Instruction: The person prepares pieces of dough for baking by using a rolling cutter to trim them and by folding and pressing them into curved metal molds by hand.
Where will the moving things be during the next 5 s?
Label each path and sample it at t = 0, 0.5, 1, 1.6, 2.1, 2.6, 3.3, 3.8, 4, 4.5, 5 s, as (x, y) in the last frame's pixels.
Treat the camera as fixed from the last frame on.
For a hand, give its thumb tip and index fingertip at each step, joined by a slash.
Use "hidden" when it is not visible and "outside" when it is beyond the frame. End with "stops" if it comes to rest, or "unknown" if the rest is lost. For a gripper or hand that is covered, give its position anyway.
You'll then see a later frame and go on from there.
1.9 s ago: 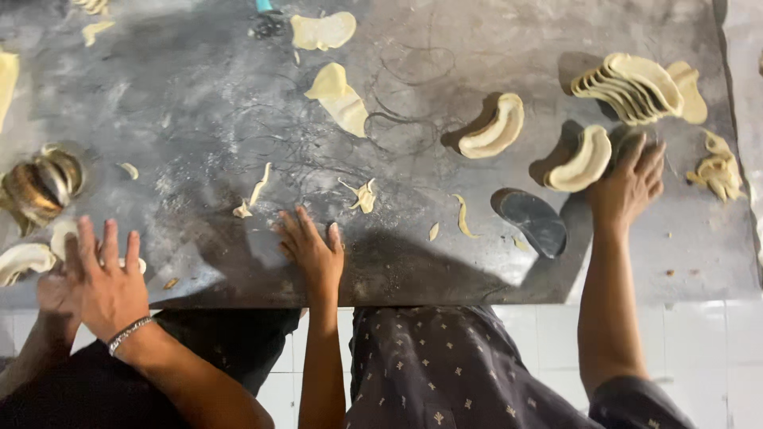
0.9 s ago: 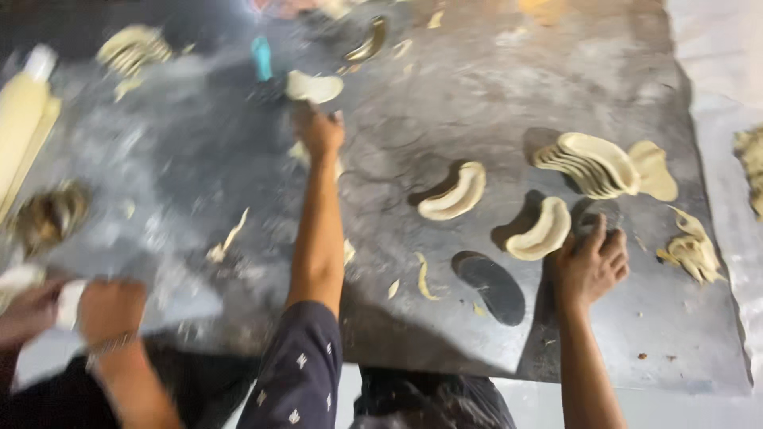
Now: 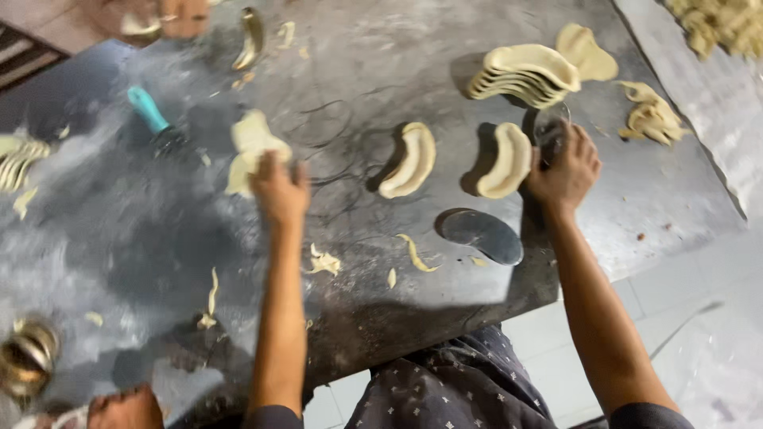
flat kidney-shaped dough piece: (258, 137) (308, 208) (363, 281) (344, 285) (369, 257) (372, 269) (371, 296) (414, 273) (394, 273) (379, 285) (368, 235)
curved metal mold: (38, 338) (38, 338) (38, 338) (38, 338) (149, 294) (392, 247) (368, 250) (382, 252) (378, 236) (356, 248) hidden
left hand: (301, 164)/(276, 151) (364, 245)/(327, 228) (139, 398)/(142, 404) outside/(54, 419) (41, 420)/outside (66, 428)/(70, 428) (70, 420)/(77, 412) (63, 424)/(63, 414) outside/(65, 420) (370, 290)/(373, 283) (357, 260)/(355, 258)
right hand: (535, 153)/(564, 121) (294, 139)/(277, 100) (210, 239)/(187, 233) (70, 379)/(20, 358) (177, 284)/(163, 276) (418, 274)/(414, 259) (359, 311)/(376, 308) (407, 265)/(410, 279) (401, 266)/(402, 281) (388, 283)/(390, 290) (384, 226)/(379, 213)

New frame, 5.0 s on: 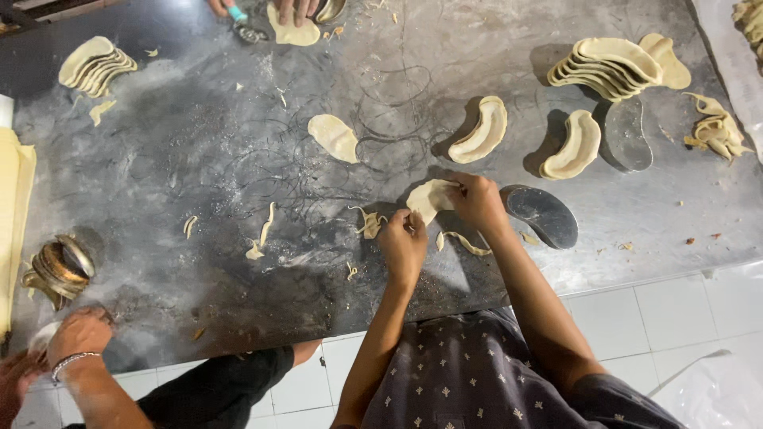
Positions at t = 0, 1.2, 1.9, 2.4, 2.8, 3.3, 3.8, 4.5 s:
flat kidney-shaped dough piece: (430, 198) (429, 205) (431, 213) stops
left hand: (419, 217)/(416, 216) (403, 224)/(395, 221) (403, 226)/(394, 225) (402, 226)/(395, 224) (403, 227)/(396, 224) (402, 226)/(396, 224) (412, 219)/(396, 224) (407, 221)/(399, 218)
right hand: (449, 191)/(446, 178) (460, 202)/(462, 194) (462, 218)/(469, 210) (460, 216)/(469, 210) (458, 214)/(469, 210) (460, 212)/(469, 203) (443, 212)/(462, 209) (445, 219)/(459, 214)

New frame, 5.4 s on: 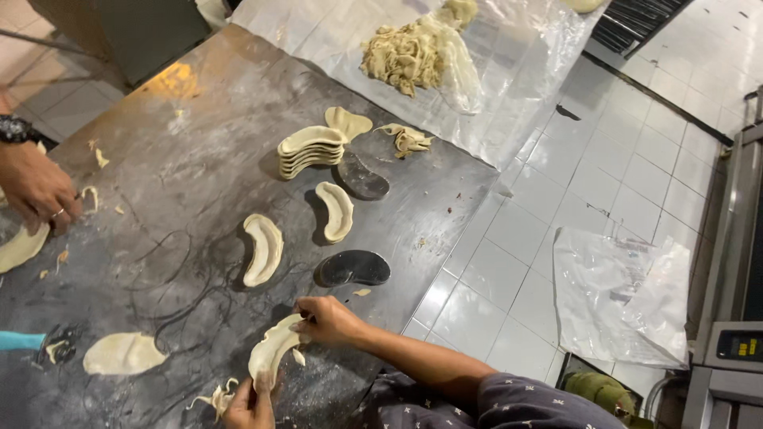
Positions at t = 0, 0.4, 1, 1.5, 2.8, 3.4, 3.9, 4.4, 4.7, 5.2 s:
flat kidney-shaped dough piece: (273, 348) (277, 354) (274, 356) (281, 363) (331, 310) (321, 324) (283, 361) (271, 419) outside outside
left hand: (260, 374)/(264, 366) (265, 378)/(270, 372) (260, 382)/(266, 382) (270, 383)/(285, 389) (321, 331)/(320, 331) (301, 366)/(327, 367) (288, 378)/(296, 376) (267, 426)/outside outside outside
right hand: (294, 328)/(301, 323) (297, 335)/(310, 327) (290, 340)/(299, 340) (286, 352)/(299, 337) (349, 293)/(348, 288) (319, 297)/(325, 300) (298, 345)/(287, 329) (256, 402)/(256, 388) (262, 417)/(270, 414) outside/(263, 428)

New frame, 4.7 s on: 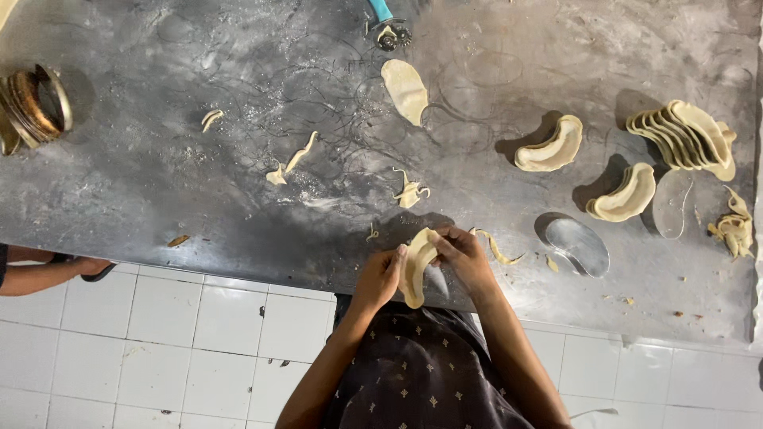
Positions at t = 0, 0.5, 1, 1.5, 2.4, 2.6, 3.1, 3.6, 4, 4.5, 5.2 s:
flat kidney-shaped dough piece: (416, 266) (398, 236) (434, 251) (460, 226) (472, 249) (461, 245) (423, 231) (415, 231) (427, 232) (457, 249) (445, 247)
left hand: (403, 245)/(398, 278) (378, 242)/(379, 234) (416, 255)/(418, 261) (429, 237)/(430, 232) (464, 255)/(469, 242) (439, 249)/(440, 239) (387, 239)/(396, 247) (390, 242)/(388, 234) (399, 242)/(399, 232) (441, 254)/(437, 254) (427, 255)/(425, 246)
right hand: (431, 235)/(429, 238) (415, 241)/(419, 240) (443, 247)/(459, 238) (475, 230)/(473, 227) (471, 248)/(475, 237) (463, 228)/(461, 225) (442, 244)/(441, 228) (432, 252)/(441, 224) (444, 257)/(456, 238) (467, 250)/(466, 248) (459, 247)/(465, 243)

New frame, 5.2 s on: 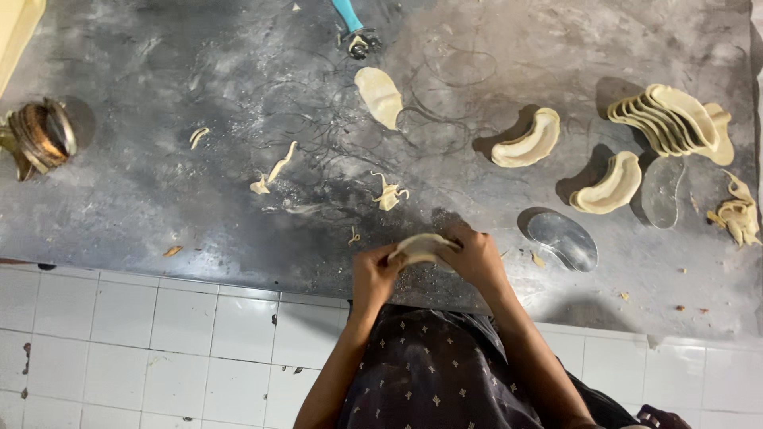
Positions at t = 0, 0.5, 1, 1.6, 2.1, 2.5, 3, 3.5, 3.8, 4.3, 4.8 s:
flat kidney-shaped dough piece: (422, 247) (414, 235) (422, 252) (402, 248) (401, 254) (393, 237) (425, 258) (437, 264) (449, 244) (451, 262) (623, 191)
left hand: (402, 256)/(401, 247) (391, 244)/(392, 236) (396, 235)/(403, 262) (390, 236)/(405, 246) (389, 238)/(405, 247) (381, 235)/(395, 240) (392, 234)/(416, 250) (427, 269)/(436, 261) (426, 248)/(430, 239) (430, 260)/(433, 256) (407, 247)/(406, 235)
right hand: (436, 246)/(442, 242) (422, 241)/(424, 221) (441, 244)/(442, 242) (409, 273)/(406, 240) (408, 249)/(414, 207) (406, 340)/(374, 299) (446, 263)/(445, 257) (444, 266)/(456, 253) (471, 257)/(479, 261) (467, 260)/(467, 246) (636, 211)/(632, 221)

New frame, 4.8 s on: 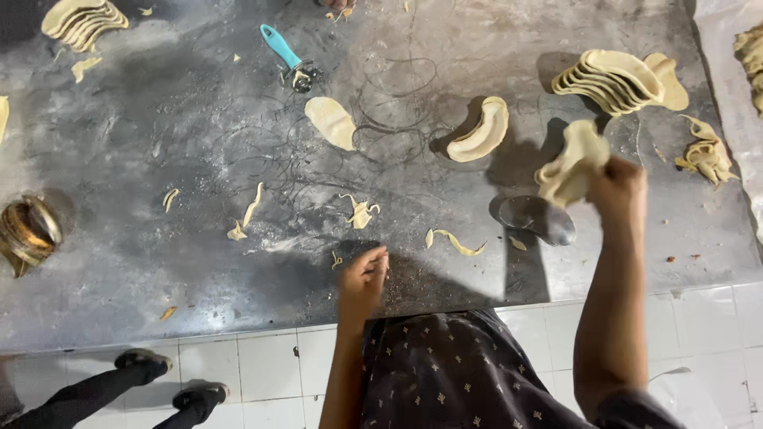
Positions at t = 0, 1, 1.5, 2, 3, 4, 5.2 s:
flat irregular dough piece: (668, 81) (668, 81) (650, 81) (687, 93) (269, 243) (250, 223) (261, 249)
rolling cutter with turquoise handle: (286, 55) (286, 55) (286, 55) (286, 55) (286, 55) (286, 55) (328, 276)
left hand: (384, 260)/(384, 248) (378, 254)/(377, 244) (411, 260)/(402, 248) (439, 264)/(439, 259) (266, 265)/(260, 253) (269, 250)/(251, 224) (280, 276)/(287, 273)
right hand: (593, 177)/(592, 188) (671, 113)/(677, 104) (643, 95)/(677, 98) (712, 108)/(721, 84) (284, 215)/(289, 214) (288, 260)/(265, 235) (290, 277)/(294, 267)

